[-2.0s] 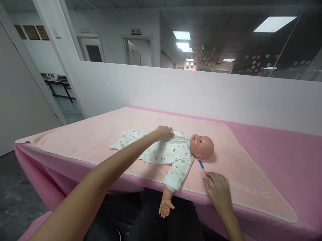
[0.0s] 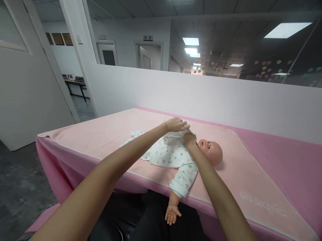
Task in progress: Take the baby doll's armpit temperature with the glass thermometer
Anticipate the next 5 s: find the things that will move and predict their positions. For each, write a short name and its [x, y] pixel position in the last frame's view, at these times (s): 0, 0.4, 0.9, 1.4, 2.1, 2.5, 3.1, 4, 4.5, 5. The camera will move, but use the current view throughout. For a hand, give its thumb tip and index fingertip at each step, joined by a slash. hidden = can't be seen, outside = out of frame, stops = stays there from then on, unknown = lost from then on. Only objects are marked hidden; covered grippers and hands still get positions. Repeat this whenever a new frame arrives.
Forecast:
left hand: [185, 125]/[184, 127] [184, 132]/[184, 133] [185, 136]/[185, 136] [157, 147]/[159, 151] [182, 137]/[184, 136] [183, 135]/[179, 140] stops
right hand: [186, 138]/[185, 139] [193, 137]/[194, 134] [192, 140]/[190, 139] [197, 154]/[191, 158] [214, 140]/[211, 141] [216, 141]/[213, 143] [218, 142]/[215, 142] [216, 142]/[207, 145] [218, 144]/[216, 145] [215, 143]/[212, 143]

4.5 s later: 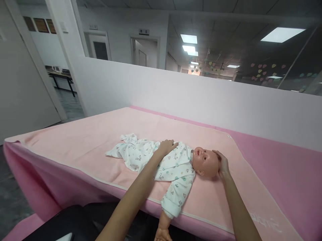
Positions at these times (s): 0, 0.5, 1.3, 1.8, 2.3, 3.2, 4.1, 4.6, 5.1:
glass thermometer with blue cap: hidden hidden hidden hidden hidden hidden [198, 141] [197, 127] [199, 125]
left hand: [178, 143]/[173, 147] [177, 143]/[173, 146] [178, 143]/[174, 146] [177, 142]/[174, 139] [188, 156]/[188, 152] [177, 150]/[181, 143] unknown
right hand: [215, 151]/[212, 152] [212, 151]/[209, 151] [213, 149]/[207, 150] [213, 149]/[210, 151] [215, 150]/[212, 150] [188, 151]/[186, 156] [214, 139]/[209, 143] [214, 130]/[210, 132] [217, 130]/[211, 129]

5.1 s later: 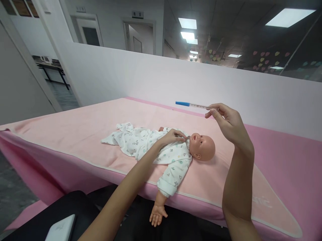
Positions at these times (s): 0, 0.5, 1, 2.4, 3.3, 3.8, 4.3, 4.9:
glass thermometer with blue cap: [193, 105] [189, 107] [196, 125] [203, 174] stops
left hand: [186, 141]/[187, 139] [186, 140]/[187, 139] [186, 138]/[187, 137] [180, 131]/[180, 128] [182, 138]/[182, 140] [179, 142]/[183, 137] [178, 141]/[183, 138] [181, 138]/[183, 137]
right hand: [212, 110]/[206, 111] [209, 111]/[203, 112] [218, 132]/[212, 131] [182, 143]/[178, 138] [184, 141]/[182, 138] [184, 142]/[181, 140] stops

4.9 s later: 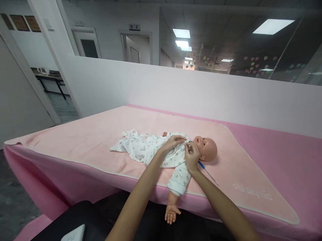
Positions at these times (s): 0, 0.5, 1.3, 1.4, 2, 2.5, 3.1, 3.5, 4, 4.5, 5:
left hand: [185, 142]/[187, 140] [181, 149]/[181, 143] [171, 143]/[176, 142] [175, 145]/[179, 141] [174, 147]/[177, 143] [173, 145]/[175, 143] [171, 144]/[173, 142] [171, 144]/[174, 144] [172, 148]/[176, 146] [173, 148]/[176, 144] [173, 147]/[174, 138]
right hand: [187, 145]/[185, 145] [185, 149]/[179, 147] [178, 147]/[175, 148] [178, 147]/[175, 147] [177, 145]/[175, 147] [178, 148]/[173, 146] [174, 148]/[173, 149] [176, 150]/[173, 150] [177, 147]/[175, 147] stops

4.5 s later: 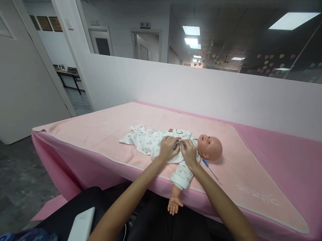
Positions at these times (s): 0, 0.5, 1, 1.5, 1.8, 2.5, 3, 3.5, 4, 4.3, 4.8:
left hand: [178, 144]/[181, 141] [178, 142]/[179, 135] [178, 142]/[180, 135] [178, 143]/[181, 138] [178, 142]/[181, 143] [179, 143]/[180, 144] [180, 144]/[180, 142] [179, 144]/[180, 143] [175, 144]/[172, 144] [170, 146]/[169, 145] [165, 146]/[168, 143]
right hand: [182, 143]/[179, 142] [183, 142]/[180, 141] [184, 141]/[181, 138] [183, 141]/[181, 141] [183, 141]/[181, 142] [183, 141]/[181, 142] [183, 141]/[182, 142] [183, 141]/[181, 143] [186, 139]/[185, 139] [179, 144]/[176, 142] [170, 144]/[169, 144]

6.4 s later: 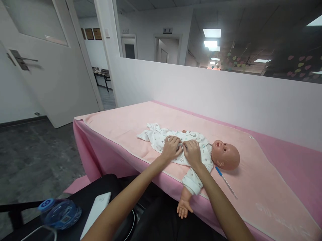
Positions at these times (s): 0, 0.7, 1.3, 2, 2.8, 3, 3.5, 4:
left hand: [180, 146]/[181, 145] [179, 145]/[181, 145] [176, 139]/[172, 143] [183, 145]/[184, 145] [184, 147]/[184, 148] [184, 147]/[184, 147] [178, 143]/[177, 144] [174, 143]/[173, 143]
right hand: [184, 145]/[182, 146] [184, 144]/[183, 145] [186, 143]/[184, 144] [188, 143]/[186, 143] [190, 142]/[188, 140] [190, 142]/[189, 140] [192, 142]/[192, 138] [193, 142]/[192, 139]

